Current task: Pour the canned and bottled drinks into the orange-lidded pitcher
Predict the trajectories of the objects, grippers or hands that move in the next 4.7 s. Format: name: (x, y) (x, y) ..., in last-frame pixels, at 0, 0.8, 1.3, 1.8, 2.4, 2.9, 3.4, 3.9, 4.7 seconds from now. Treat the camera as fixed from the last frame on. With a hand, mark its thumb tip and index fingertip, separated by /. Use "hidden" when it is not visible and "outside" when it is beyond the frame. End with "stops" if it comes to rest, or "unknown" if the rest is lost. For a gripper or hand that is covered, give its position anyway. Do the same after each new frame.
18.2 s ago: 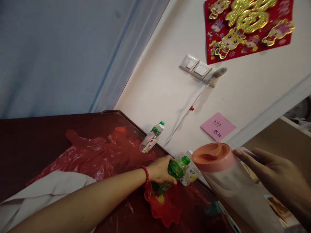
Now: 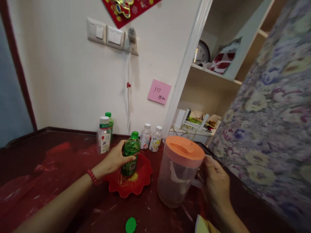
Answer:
green bottle cap: (131, 225) (131, 225) (134, 224) (134, 132) (134, 136) (134, 137) stops
right hand: (205, 157)/(201, 164) (215, 197)/(222, 192) outside/(127, 228) (135, 136)/(131, 132) (130, 139)/(131, 135) (130, 138)/(131, 135) (129, 136)/(135, 135) (131, 138)/(138, 135) (128, 139)/(136, 135)

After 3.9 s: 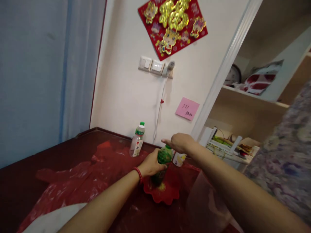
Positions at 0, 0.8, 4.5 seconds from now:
right hand: (165, 146)/(170, 143) (163, 146)/(169, 143) outside

